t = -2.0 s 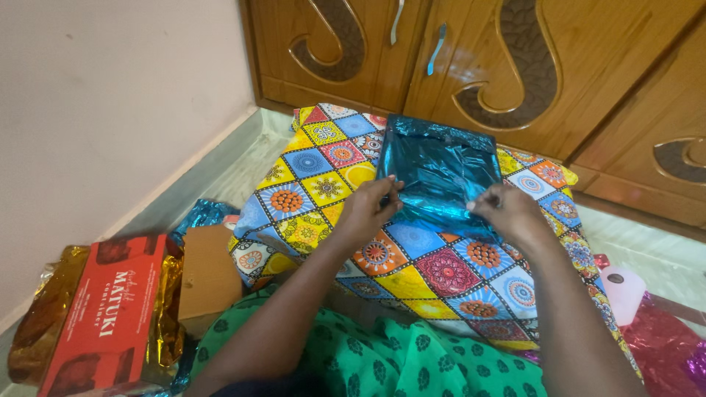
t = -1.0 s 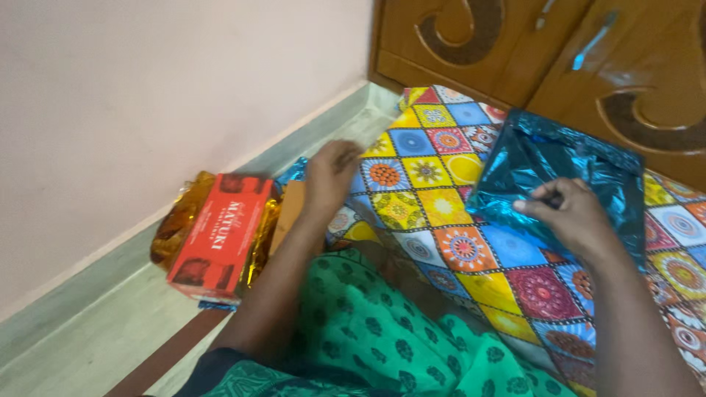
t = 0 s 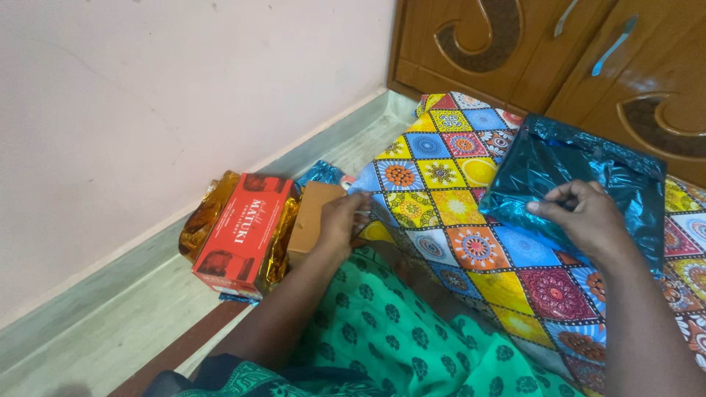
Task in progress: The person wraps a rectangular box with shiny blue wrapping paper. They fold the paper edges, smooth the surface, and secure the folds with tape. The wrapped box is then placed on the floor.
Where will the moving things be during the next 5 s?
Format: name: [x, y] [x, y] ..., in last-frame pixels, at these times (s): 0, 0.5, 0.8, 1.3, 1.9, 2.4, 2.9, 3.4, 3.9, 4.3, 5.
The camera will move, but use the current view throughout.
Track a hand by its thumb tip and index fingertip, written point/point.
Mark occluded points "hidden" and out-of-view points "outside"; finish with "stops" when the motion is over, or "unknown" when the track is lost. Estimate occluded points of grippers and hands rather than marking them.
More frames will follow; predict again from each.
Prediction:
box wrapped in shiny blue paper: [578, 189] [575, 188] [578, 188] [583, 190] [582, 191] [589, 192] [592, 194] [592, 193] [587, 192] stops
left hand: [363, 198]/[367, 203] [360, 194]/[357, 201] [368, 196]/[367, 201] [366, 194]/[364, 197] [468, 194]/[466, 193] [514, 205]/[510, 196] [516, 205]/[516, 195] [521, 209]/[515, 198] [507, 197]/[512, 176] [511, 203]/[516, 192] [541, 225]/[551, 203]
right hand: [530, 209]/[549, 204] [530, 210]/[548, 204] [529, 211]/[548, 204] [529, 211]/[550, 202] [527, 213]/[550, 205] [525, 215]/[551, 207] [527, 217]/[554, 208] [523, 213]/[551, 208] [520, 218]/[551, 206] [518, 217]/[548, 205] [558, 225]/[574, 215]

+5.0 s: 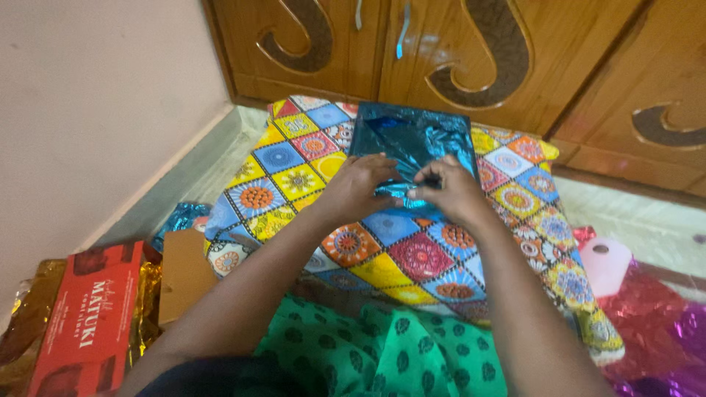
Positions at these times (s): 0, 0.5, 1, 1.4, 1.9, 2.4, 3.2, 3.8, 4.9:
right hand: [408, 193]/[417, 179] [605, 247]/[599, 245] [601, 302]/[594, 291] [575, 337]/[564, 334] [582, 290]/[579, 289] [443, 282]/[448, 267] [420, 269]/[424, 263] [440, 261]/[430, 251] [428, 298]/[424, 285]

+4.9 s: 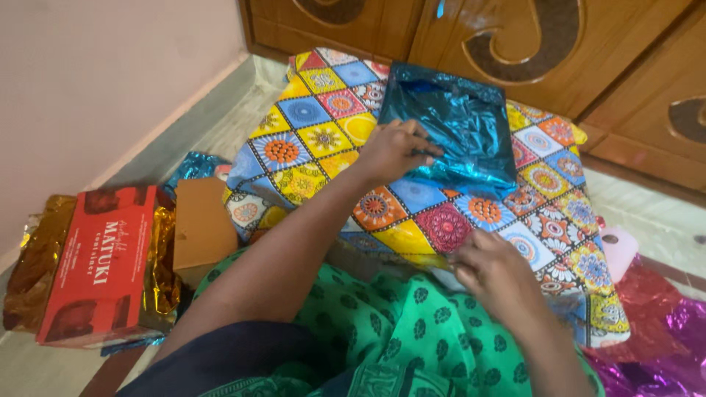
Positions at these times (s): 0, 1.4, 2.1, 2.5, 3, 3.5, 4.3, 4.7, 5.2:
box wrapped in shiny blue paper: [447, 127] [439, 122] [439, 123] [440, 128] [446, 133] [451, 131] [456, 127] [445, 143] [467, 149]
left hand: [430, 167]/[440, 155] [426, 164]/[433, 153] [429, 169]/[435, 142] [430, 169]/[428, 145] [424, 156]/[430, 152] [433, 154]/[427, 154] [392, 122]/[386, 106] [398, 164]/[380, 155] [396, 99]/[384, 81]
right hand: [459, 275]/[456, 261] [441, 153]/[439, 156] [441, 159]/[460, 144] [494, 136]/[496, 139] [513, 177]/[513, 169] [451, 184]/[448, 166] [534, 163]/[541, 157] [518, 170]/[516, 166] [532, 178]/[553, 175]

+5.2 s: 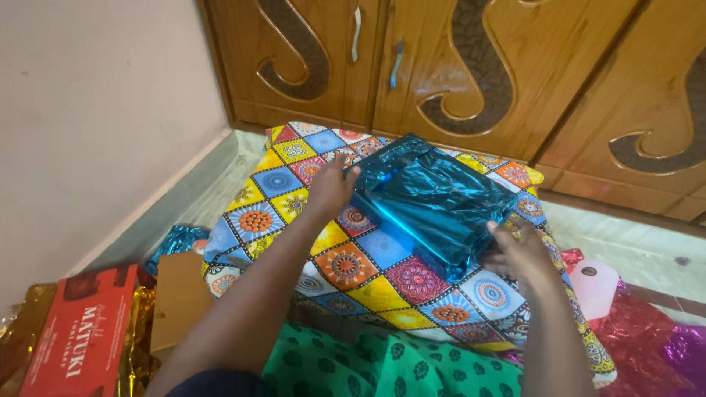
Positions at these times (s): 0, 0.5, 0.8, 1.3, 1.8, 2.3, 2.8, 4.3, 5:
box wrapped in shiny blue paper: [431, 203] [428, 199] [428, 199] [423, 197] [426, 200] [426, 200] [396, 193] [384, 189] [381, 191]
left hand: [360, 165]/[348, 150] [395, 207]/[386, 181] [395, 225]/[396, 195] [391, 224]/[385, 187] [392, 225]/[388, 191] [396, 225]/[388, 192] [347, 180]/[336, 151] [447, 225]/[439, 195] [451, 220]/[438, 196]
right hand: [495, 225]/[516, 220] [427, 229]/[443, 200] [420, 232]/[438, 198] [482, 205]/[502, 195] [479, 199]/[496, 189] [514, 220]/[503, 215] [438, 241]/[439, 233] [461, 205]/[458, 195] [459, 192]/[461, 191]

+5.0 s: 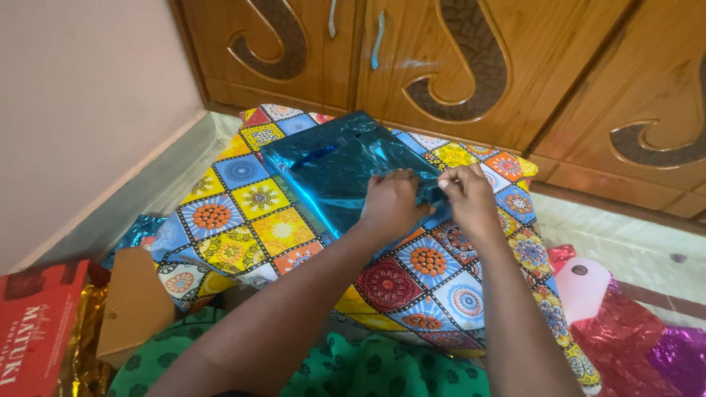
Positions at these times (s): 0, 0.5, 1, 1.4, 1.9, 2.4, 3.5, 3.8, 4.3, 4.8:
left hand: [431, 213]/[418, 186] [429, 216]/[418, 189] [430, 216]/[417, 191] [429, 214]/[417, 187] [430, 214]/[417, 188] [431, 214]/[418, 190] [429, 206]/[417, 186] [427, 205]/[415, 192] [427, 206]/[416, 192] [427, 204]/[439, 170]
right hand: [441, 182]/[443, 180] [455, 180]/[452, 173] [448, 174]/[447, 173] [435, 187]/[433, 181] [440, 200]/[434, 189] [453, 175]/[452, 176] [443, 203]/[444, 201] [445, 200]/[443, 200] [440, 207]/[440, 193] [447, 219]/[443, 192]

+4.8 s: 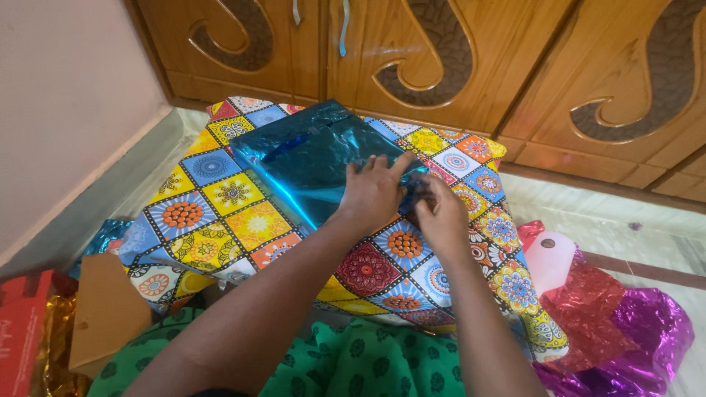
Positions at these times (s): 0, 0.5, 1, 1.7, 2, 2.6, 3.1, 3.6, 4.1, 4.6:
box wrapped in shiny blue paper: [327, 171] [329, 171] [333, 178] [346, 176] [343, 181] [350, 177] [358, 178] [525, 208] [704, 343] [690, 380]
left hand: [401, 189]/[411, 154] [405, 194]/[402, 164] [389, 153]/[390, 136] [270, 169]/[252, 164] [283, 176]/[266, 160] [275, 177]/[269, 167] [268, 161]/[275, 160] [427, 175]/[433, 173] [615, 270]/[602, 255] [623, 339]/[612, 333]
right hand: [421, 202]/[416, 176] [431, 193]/[431, 167] [431, 194]/[430, 189] [436, 185]/[431, 167] [432, 190]/[413, 170] [420, 180]/[415, 191] [437, 183]/[431, 188] [632, 255]/[621, 247] outside outside

